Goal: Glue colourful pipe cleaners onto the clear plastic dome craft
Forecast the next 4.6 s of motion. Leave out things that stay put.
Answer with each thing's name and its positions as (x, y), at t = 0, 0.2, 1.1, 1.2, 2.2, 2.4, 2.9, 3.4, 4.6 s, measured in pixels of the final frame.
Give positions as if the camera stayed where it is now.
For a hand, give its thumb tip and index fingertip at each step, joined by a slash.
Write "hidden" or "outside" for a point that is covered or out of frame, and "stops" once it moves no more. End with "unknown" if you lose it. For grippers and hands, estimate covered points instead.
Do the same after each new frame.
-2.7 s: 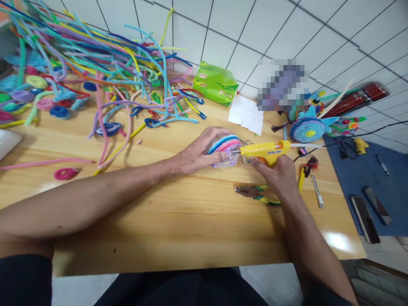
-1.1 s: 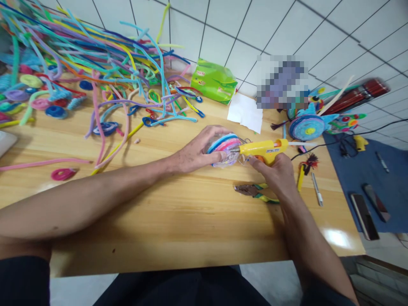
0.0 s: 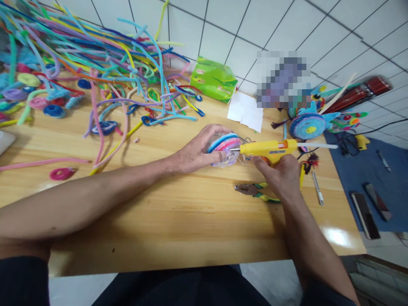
yellow hot glue gun: (270, 150) (271, 150) (268, 150) (268, 150) (275, 156) stops
right hand: (254, 156)/(260, 165) (252, 155)/(261, 164) (253, 157)/(260, 167) (253, 157)/(260, 167) (262, 159)/(265, 154) (263, 159)/(266, 154) (263, 160)/(268, 155) stops

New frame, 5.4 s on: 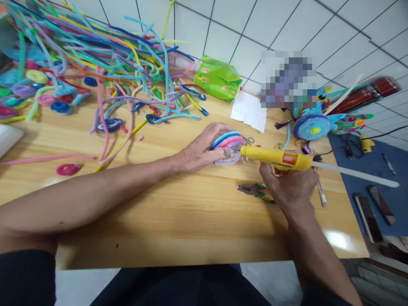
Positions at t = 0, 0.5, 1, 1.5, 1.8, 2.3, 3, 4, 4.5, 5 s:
yellow hot glue gun: (279, 157) (278, 157) (278, 157) (278, 156) (278, 156) (280, 156) (279, 155) (293, 146) (296, 135) (292, 136)
left hand: (231, 153)/(234, 134) (229, 152)/(234, 133) (230, 151)/(234, 133) (230, 152)/(233, 133) (231, 152)/(234, 134) (230, 152)/(233, 133) (231, 152)/(233, 133) (227, 150)/(231, 130) (224, 146)/(227, 128) (224, 148)/(227, 127)
right hand: (265, 160)/(270, 155) (269, 160)/(268, 153) (267, 161)/(269, 154) (266, 163)/(270, 154) (267, 163)/(268, 160) (267, 164)/(268, 162) (268, 163)/(268, 155) (272, 154)/(281, 161) (286, 139)/(291, 142) (290, 153)/(298, 150)

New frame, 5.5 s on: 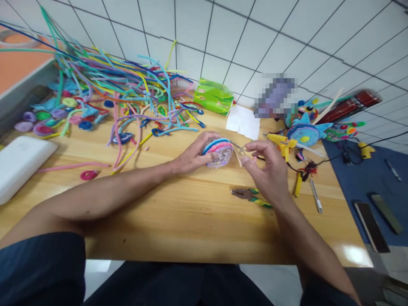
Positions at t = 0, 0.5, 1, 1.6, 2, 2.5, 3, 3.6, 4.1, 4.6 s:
small metal scissors: (240, 149) (240, 149) (241, 151) (241, 150) (237, 164) (230, 167) stops
right hand: (243, 156)/(244, 150) (250, 145)/(248, 144) (241, 151)/(240, 154) (242, 153)/(242, 157) (231, 160)/(234, 168) (227, 163)/(229, 169) (227, 163)/(230, 172) (226, 165)/(229, 173) stops

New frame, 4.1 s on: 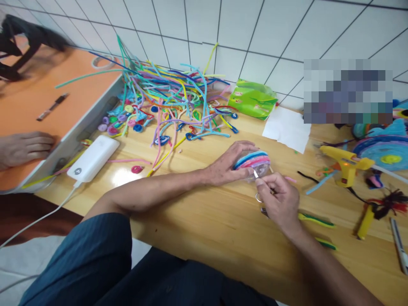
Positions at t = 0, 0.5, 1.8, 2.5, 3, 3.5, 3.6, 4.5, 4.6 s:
small metal scissors: (259, 183) (259, 182) (259, 181) (260, 181) (259, 181) (273, 185) (286, 179) (283, 163) (283, 163)
right hand: (256, 180)/(259, 189) (256, 180)/(258, 188) (256, 179)/(260, 185) (257, 178)/(261, 185) (257, 179)/(260, 186) (269, 180)/(274, 188) (280, 174)/(285, 179) (301, 158)/(298, 154) (299, 159)/(297, 154)

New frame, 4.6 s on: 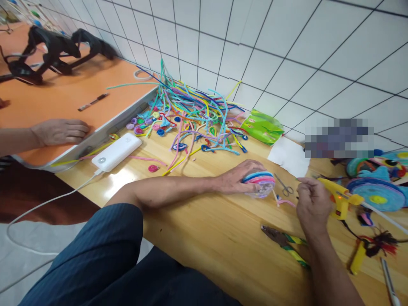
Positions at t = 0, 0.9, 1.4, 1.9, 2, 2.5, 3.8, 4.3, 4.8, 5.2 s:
right hand: (301, 185)/(299, 181) (293, 184)/(290, 181) (304, 180)/(304, 180) (316, 182)/(310, 189) (314, 184)/(314, 196) (313, 181)/(310, 188) (302, 181)/(310, 182) (297, 184)/(297, 181) (295, 182)/(291, 187) (293, 180)/(294, 181)

